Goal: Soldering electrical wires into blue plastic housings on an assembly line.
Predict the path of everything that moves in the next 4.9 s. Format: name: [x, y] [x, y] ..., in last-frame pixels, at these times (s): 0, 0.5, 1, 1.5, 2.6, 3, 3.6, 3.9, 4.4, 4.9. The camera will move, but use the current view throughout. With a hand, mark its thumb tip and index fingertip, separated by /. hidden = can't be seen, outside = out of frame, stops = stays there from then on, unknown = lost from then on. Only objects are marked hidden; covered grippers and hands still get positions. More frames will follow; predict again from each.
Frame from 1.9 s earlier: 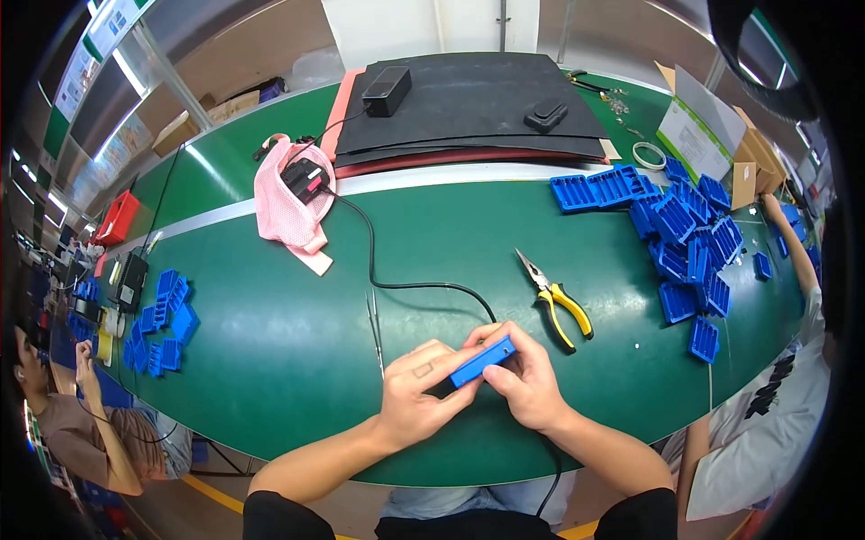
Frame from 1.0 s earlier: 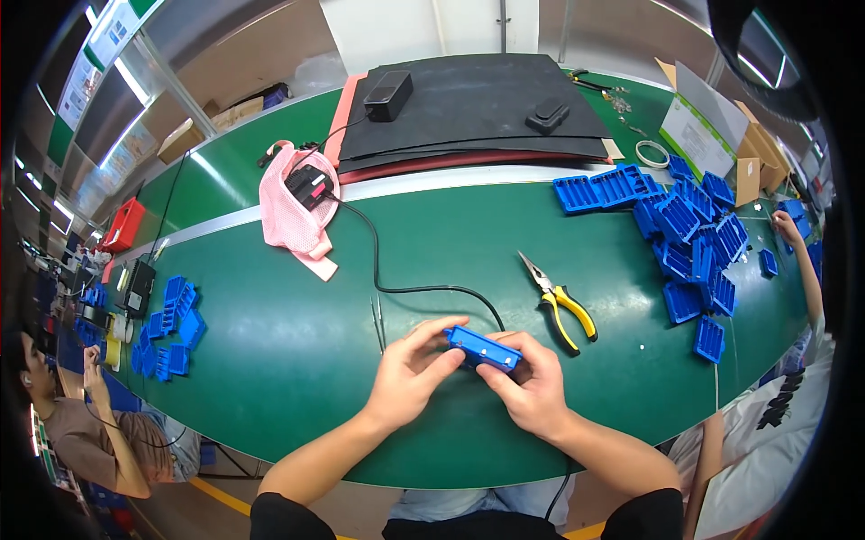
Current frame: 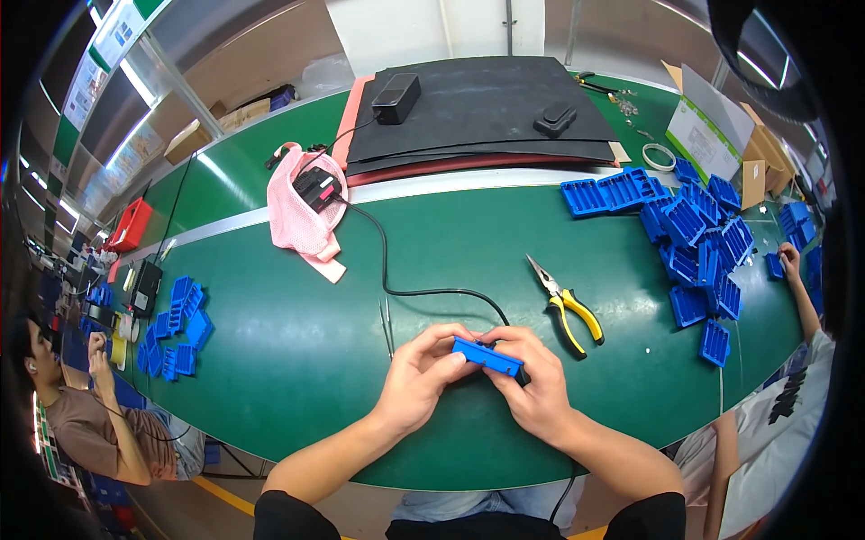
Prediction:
blue plastic battery housing: [488, 358] [490, 350] [475, 350] [439, 350] [389, 322] [399, 327] [401, 325] [388, 314] [409, 322] [409, 323]
yellow-black needle-nose pliers: [562, 298] [562, 298] [562, 298] [562, 298] [476, 365] [472, 367] [471, 375] [474, 373] [465, 381] [464, 387]
left hand: [462, 357]/[470, 331] [464, 362]/[471, 332] [465, 368]/[455, 324] [451, 359]/[440, 334] [411, 323]/[406, 296] [415, 322]/[411, 296] [414, 324]/[413, 297] [411, 316]/[402, 283] [425, 323]/[417, 290] [425, 322]/[417, 292]
right hand: [488, 367]/[491, 355] [498, 369]/[496, 352] [512, 359]/[496, 333] [543, 334]/[563, 309] [482, 390]/[472, 391] [478, 392]/[470, 394] [475, 396]/[474, 404] [479, 395]/[475, 400] [471, 404]/[465, 402] [468, 410]/[471, 416]

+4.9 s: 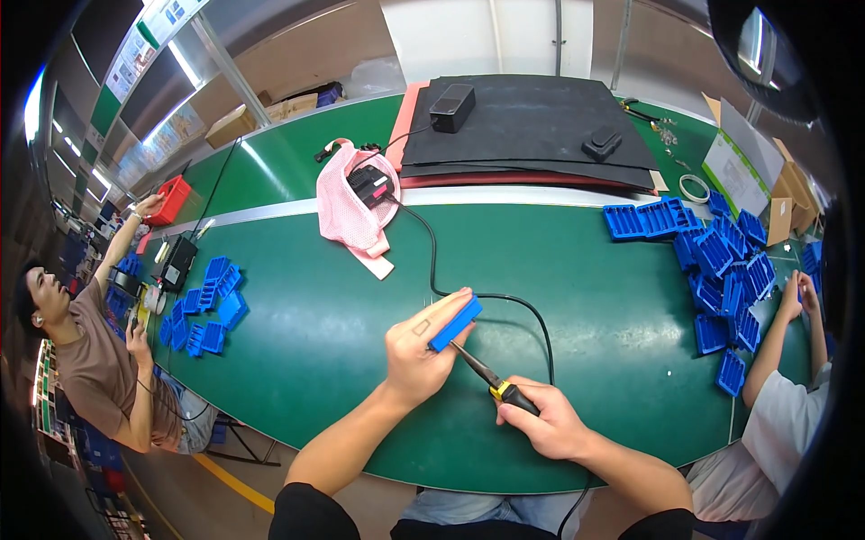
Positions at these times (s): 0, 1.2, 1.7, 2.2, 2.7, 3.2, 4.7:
blue plastic battery housing: [456, 324] [524, 372] [513, 408] [531, 362] [524, 383] [532, 364] [523, 381]
yellow-black needle-nose pliers: [501, 390] [602, 309] stops
left hand: [471, 325]/[468, 295] [495, 376]/[502, 349] [485, 411]/[488, 401] [499, 380]/[510, 344] [489, 397]/[502, 376] [507, 376]/[515, 354] [504, 378]/[513, 359]
right hand: [501, 413]/[502, 420] [518, 391]/[529, 368] [519, 416]/[521, 397] [533, 374]/[544, 360] [530, 394]/[532, 373] [523, 382]/[532, 351] [513, 391]/[514, 352]

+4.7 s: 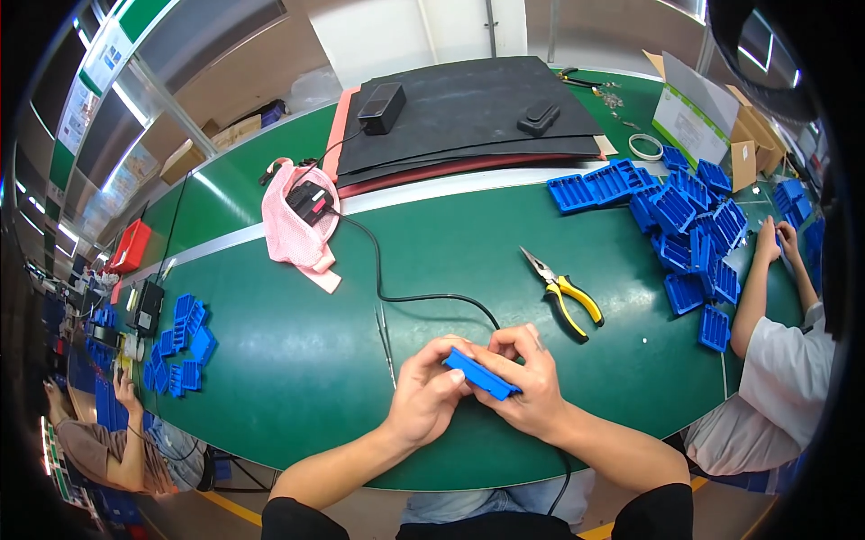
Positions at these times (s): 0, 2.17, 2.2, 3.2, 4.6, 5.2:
blue plastic battery housing: [481, 374] [454, 353] [452, 354] [477, 363] stops
left hand: [459, 375]/[468, 353] [453, 369]/[451, 322] [452, 369]/[451, 323] [480, 385]/[468, 320] [483, 392]/[468, 321] [460, 372]/[468, 324]
right hand: [475, 385]/[466, 346] [463, 378]/[457, 330] [461, 378]/[456, 329] [483, 375]/[467, 332] [482, 380]/[467, 337] [483, 380]/[467, 339]

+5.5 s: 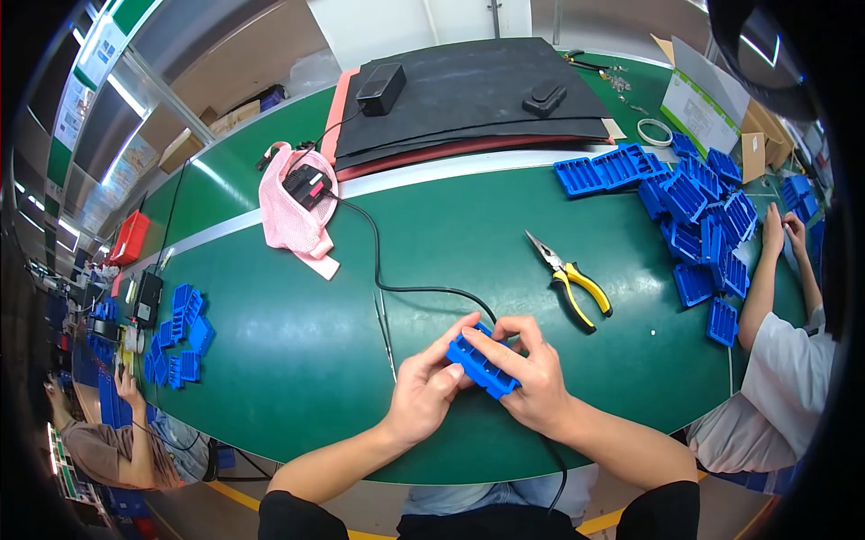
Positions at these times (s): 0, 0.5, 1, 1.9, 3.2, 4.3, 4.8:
blue plastic battery housing: [482, 362] [488, 345] [492, 333] [348, 334] hidden [171, 339] [171, 339]
yellow-black needle-nose pliers: [565, 274] [565, 274] [565, 274] [565, 274] [526, 273] [486, 356] [478, 364]
blue plastic battery housing: [723, 323] [723, 323] [723, 323] [723, 323] [723, 321] [386, 299] [399, 314]
left hand: [463, 368]/[470, 314] [473, 381]/[450, 293] [467, 369]/[445, 289] [346, 356]/[323, 319] [705, 348]/[715, 330] [409, 305]/[397, 275] [421, 314]/[415, 287]
right hand: [485, 373]/[467, 332] [487, 380]/[490, 301] [493, 366]/[499, 292] [537, 322]/[557, 292] [529, 294]/[545, 288] [481, 375]/[479, 378] [474, 384]/[467, 388]

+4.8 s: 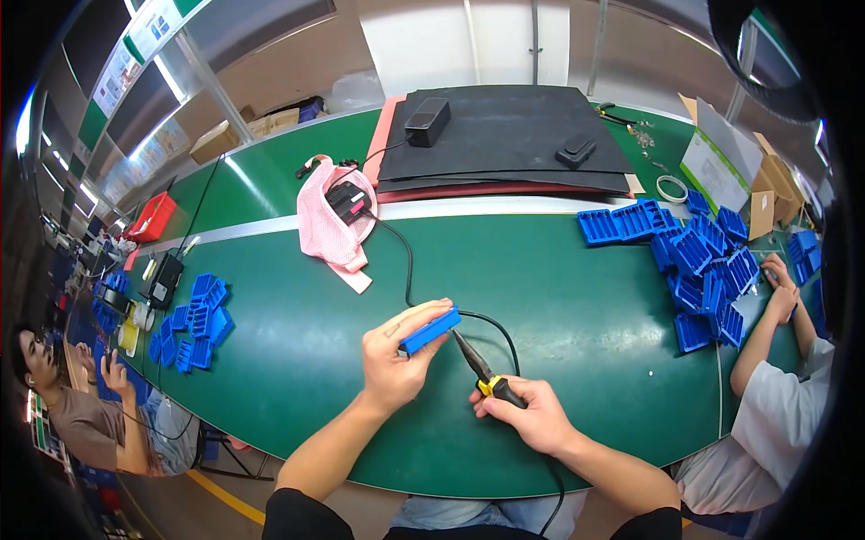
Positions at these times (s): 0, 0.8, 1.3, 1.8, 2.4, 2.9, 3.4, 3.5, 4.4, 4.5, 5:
yellow-black needle-nose pliers: [492, 386] [494, 388] [486, 396] [486, 396] [497, 383] [516, 359] [507, 374] [499, 379] stops
blue plastic battery housing: [430, 331] [433, 332] [432, 328] [439, 333] [414, 315] [405, 300] [413, 331] [416, 332] [425, 336] stops
left hand: [447, 334]/[446, 309] [449, 336]/[447, 309] [447, 332]/[447, 300] [452, 337]/[452, 305] [419, 320]/[423, 301] [391, 315]/[400, 293] [429, 329]/[421, 305] [432, 333]/[430, 303] [444, 335]/[446, 310] stops
right hand: [486, 404]/[478, 408] [486, 404]/[488, 418] [483, 414]/[472, 410] [482, 416]/[484, 425] [491, 401]/[487, 409] [508, 373]/[503, 384] [497, 389]/[489, 390] [493, 395]/[486, 395] [488, 403]/[482, 402] [488, 403]/[481, 402] [487, 403]/[493, 413]

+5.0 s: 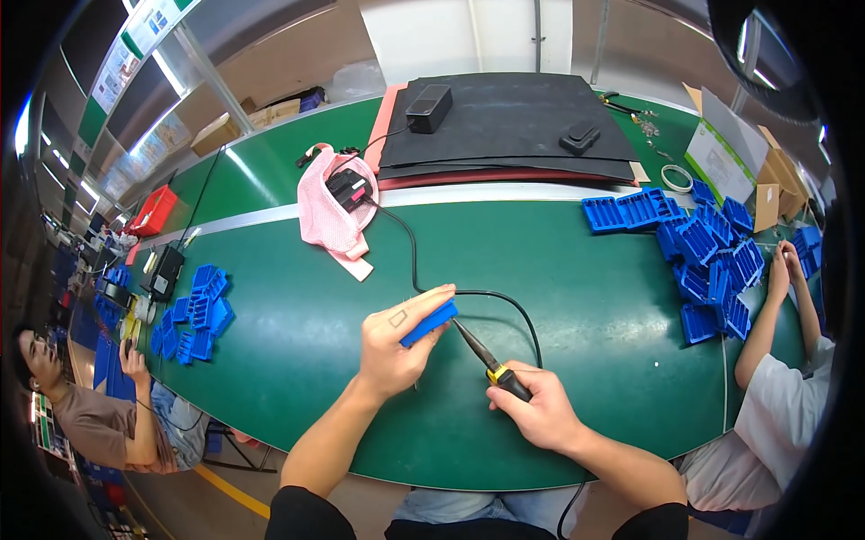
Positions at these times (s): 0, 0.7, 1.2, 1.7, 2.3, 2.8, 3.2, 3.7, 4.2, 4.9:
yellow-black needle-nose pliers: [500, 374] [495, 381] [496, 383] [495, 381] [485, 390] [487, 392] [522, 373] [583, 308] stops
blue plastic battery housing: [428, 323] [437, 323] [437, 322] [436, 322] [443, 324] [442, 325] [429, 321] [488, 353] [511, 365] [519, 364]
right hand: [491, 393]/[497, 403] [489, 400]/[483, 393] [487, 401]/[491, 404] [489, 400]/[490, 403] [482, 411]/[480, 411] [482, 416]/[489, 418] [522, 395]/[523, 383] [525, 370]/[542, 315] [506, 382]/[500, 352] [521, 365]/[518, 352]

